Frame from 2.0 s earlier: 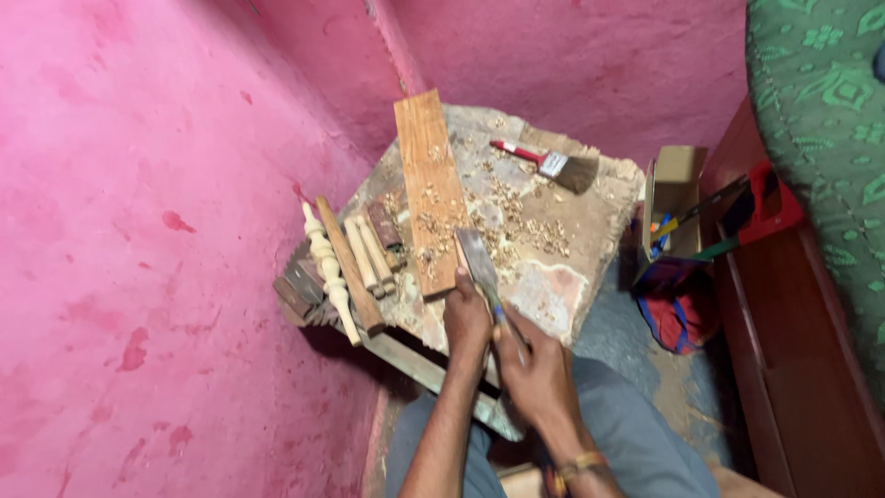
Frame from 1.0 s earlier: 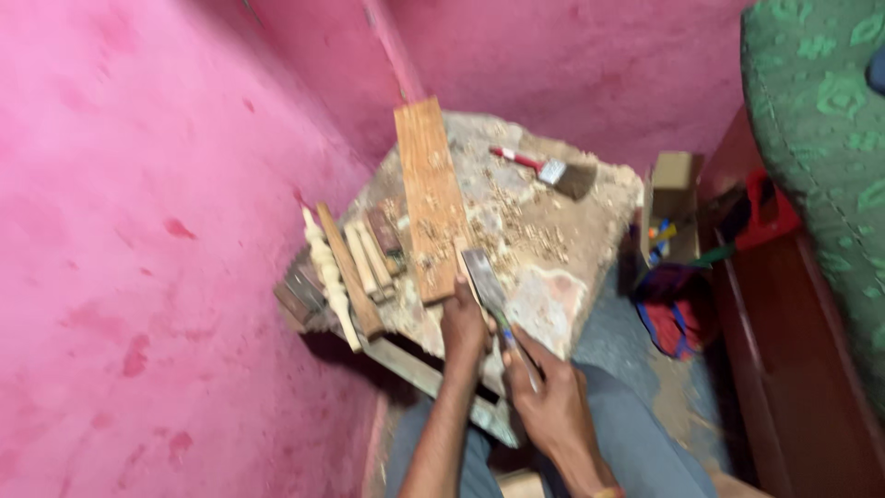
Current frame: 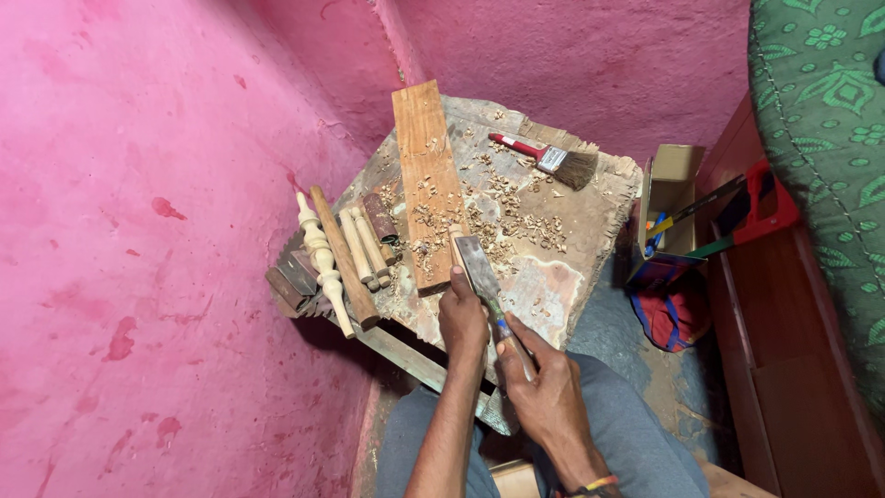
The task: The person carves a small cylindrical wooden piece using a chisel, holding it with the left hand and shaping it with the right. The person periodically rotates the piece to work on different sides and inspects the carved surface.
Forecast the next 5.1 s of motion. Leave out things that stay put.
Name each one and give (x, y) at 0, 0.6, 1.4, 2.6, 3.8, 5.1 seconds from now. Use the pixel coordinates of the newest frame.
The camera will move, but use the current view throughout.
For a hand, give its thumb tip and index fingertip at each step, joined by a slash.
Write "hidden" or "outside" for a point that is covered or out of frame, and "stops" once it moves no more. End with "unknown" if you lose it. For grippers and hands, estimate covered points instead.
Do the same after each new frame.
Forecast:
small cylindrical wooden peg: (460, 268) (464, 279) (476, 277) (471, 256) (439, 264) (484, 212)
wooden-handled chisel: (494, 306) (497, 314) (529, 289) (480, 163) (494, 188) (534, 187)
left hand: (456, 270)/(484, 303) (461, 270)/(487, 308) (467, 283)/(483, 320) (451, 225)/(484, 233) (409, 229)/(446, 227) (498, 220)/(482, 192)
right hand: (504, 346)/(511, 318) (502, 336)/(509, 306) (520, 342)/(532, 312) (477, 230)/(480, 210) (484, 236)/(487, 222) (520, 218)/(516, 214)

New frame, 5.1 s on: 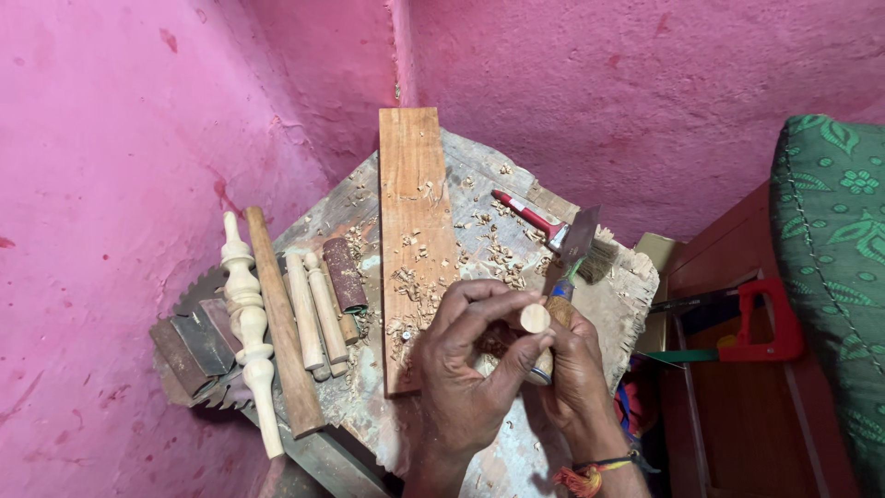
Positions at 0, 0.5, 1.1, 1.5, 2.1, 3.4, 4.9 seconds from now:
small cylindrical wooden peg: (532, 324) (504, 316) (502, 339) (477, 332) (459, 327) (461, 395) (455, 381)
wooden-handled chisel: (566, 275) (595, 264) (586, 259) (560, 261) (547, 264) (562, 274) (505, 457)
left hand: (552, 343)/(533, 294) (486, 375)/(485, 344) (495, 334)/(511, 329) (450, 311)/(500, 325) (431, 307)/(473, 315) (446, 382)/(482, 390) (445, 381)/(482, 416)
right hand: (542, 312)/(534, 303) (539, 294)/(540, 274) (533, 300)/(537, 285) (509, 315)/(528, 293) (501, 323)/(516, 302) (553, 328)/(533, 313) outside/(518, 472)

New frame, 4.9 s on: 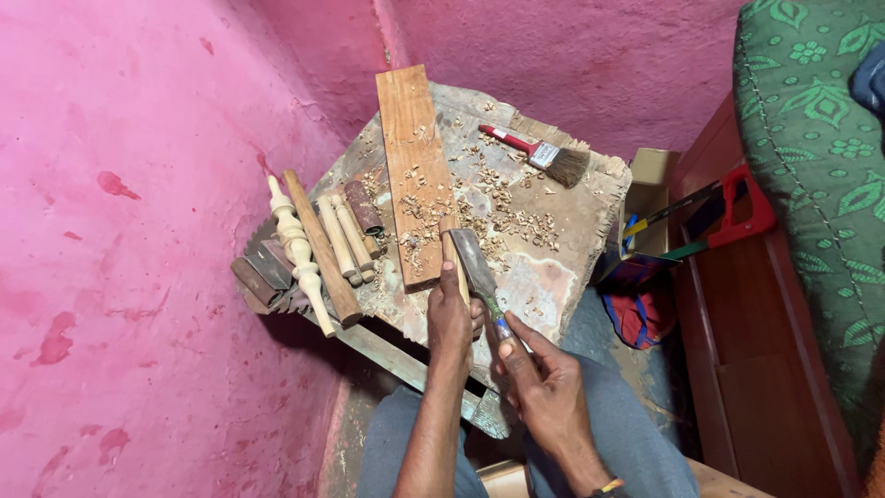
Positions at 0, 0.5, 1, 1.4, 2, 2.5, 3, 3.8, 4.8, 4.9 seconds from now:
wooden-handled chisel: (494, 307) (490, 307) (489, 307) (489, 306) (489, 310) (514, 289) (492, 308) stops
left hand: (445, 264)/(478, 288) (445, 260)/(476, 288) (444, 261)/(474, 287) (445, 260)/(476, 289) (451, 261)/(478, 308) (451, 269)/(479, 303) (447, 259)/(478, 298) stops
right hand: (504, 349)/(507, 319) (499, 353)/(503, 323) (497, 353)/(501, 323) (498, 353)/(501, 324) (495, 348)/(501, 318) (525, 343)/(529, 316) (503, 351)/(504, 325) (496, 353)/(500, 326) stops

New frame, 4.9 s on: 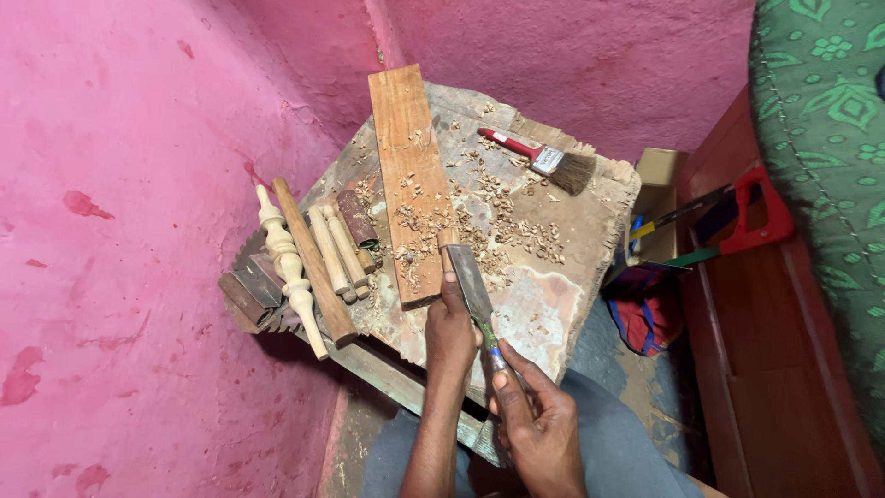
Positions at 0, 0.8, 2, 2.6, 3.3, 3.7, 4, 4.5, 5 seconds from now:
wooden-handled chisel: (488, 332) (487, 331) (525, 291) (495, 332) stops
right hand: (499, 379)/(500, 347) (499, 377)/(502, 347) (533, 343)/(541, 309) (505, 378)/(511, 344) (499, 380)/(505, 346) stops

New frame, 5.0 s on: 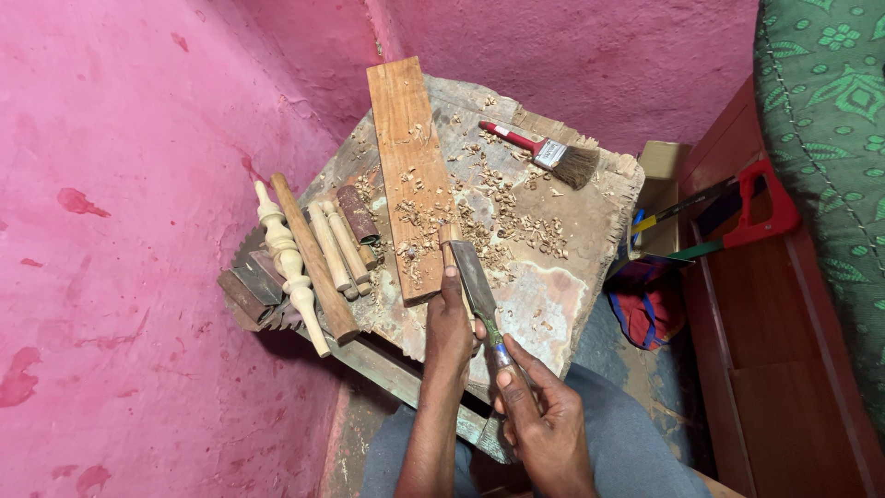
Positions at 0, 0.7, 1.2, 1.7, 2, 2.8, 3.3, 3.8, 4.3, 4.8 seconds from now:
small cylindrical wooden peg: (455, 274) (455, 274) (477, 294) (457, 276) (459, 275) (459, 277) (459, 278) (456, 262) (459, 270) (459, 272)
wooden-handled chisel: (492, 328) (493, 329) (562, 276) (510, 318) (501, 325) (497, 330) (496, 330) (523, 282) (498, 319) (499, 323)
right hand: (504, 377)/(505, 344) (508, 382)/(510, 349) (559, 306)/(570, 269) (521, 364)/(524, 326) (510, 376)/(515, 338) (504, 377)/(512, 339) (507, 380)/(513, 344) (534, 336)/(541, 304) (507, 370)/(513, 335) (505, 367)/(511, 336)

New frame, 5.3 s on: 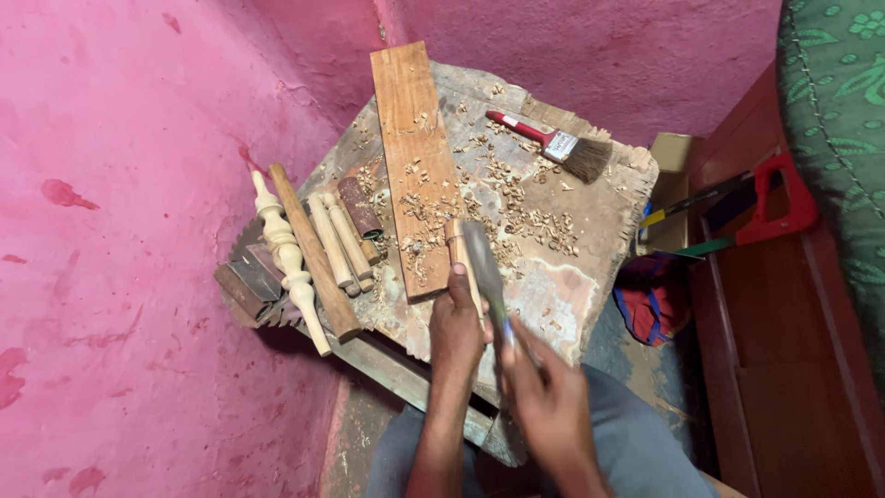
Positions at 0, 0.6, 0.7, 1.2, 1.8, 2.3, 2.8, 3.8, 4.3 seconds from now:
wooden-handled chisel: (499, 314) (507, 324) (504, 327) (502, 328) (502, 327) (500, 326) (501, 326) (573, 269) (523, 320)
right hand: (510, 341)/(514, 308) (517, 375)/(522, 336) (515, 383)/(521, 342) (510, 384)/(518, 340) (510, 382)/(517, 341) (508, 381)/(516, 340) (509, 380)/(516, 340) (573, 304)/(582, 264) (534, 371)/(540, 330)

